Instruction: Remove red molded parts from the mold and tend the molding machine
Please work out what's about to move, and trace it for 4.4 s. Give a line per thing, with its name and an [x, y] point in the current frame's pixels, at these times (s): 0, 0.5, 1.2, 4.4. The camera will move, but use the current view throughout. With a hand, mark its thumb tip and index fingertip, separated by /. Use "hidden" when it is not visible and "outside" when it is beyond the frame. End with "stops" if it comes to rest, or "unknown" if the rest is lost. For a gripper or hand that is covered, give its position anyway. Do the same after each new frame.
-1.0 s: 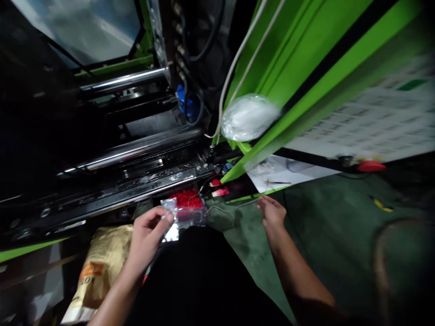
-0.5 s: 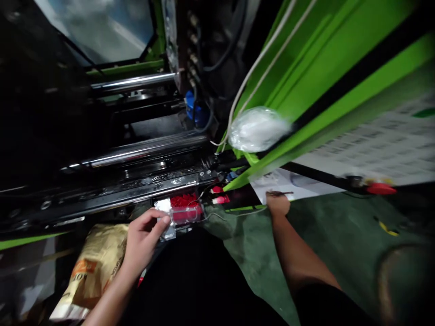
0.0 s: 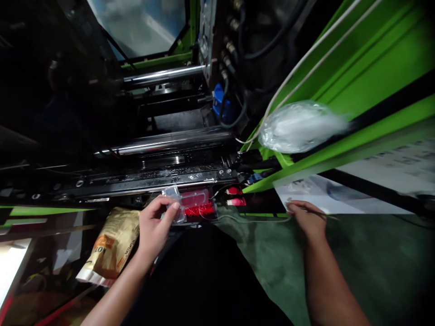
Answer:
clear plastic molded part: [185, 201] [195, 201] [192, 210] hidden
ribbed metal rod with white tip: [308, 215] [279, 260] [260, 265] [132, 42]
left hand: [178, 204]/[176, 207] [190, 211]/[191, 216] [190, 229]/[190, 222] unknown

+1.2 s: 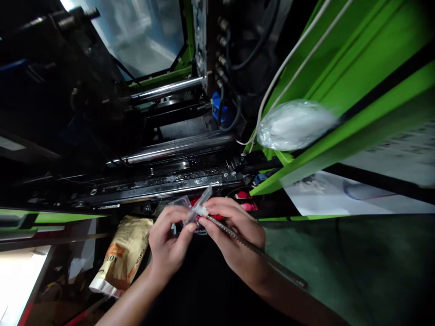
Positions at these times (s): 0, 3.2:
ribbed metal rod with white tip: [246, 244] [137, 66]
right hand: [206, 218]/[207, 211] [122, 70]/[123, 65]

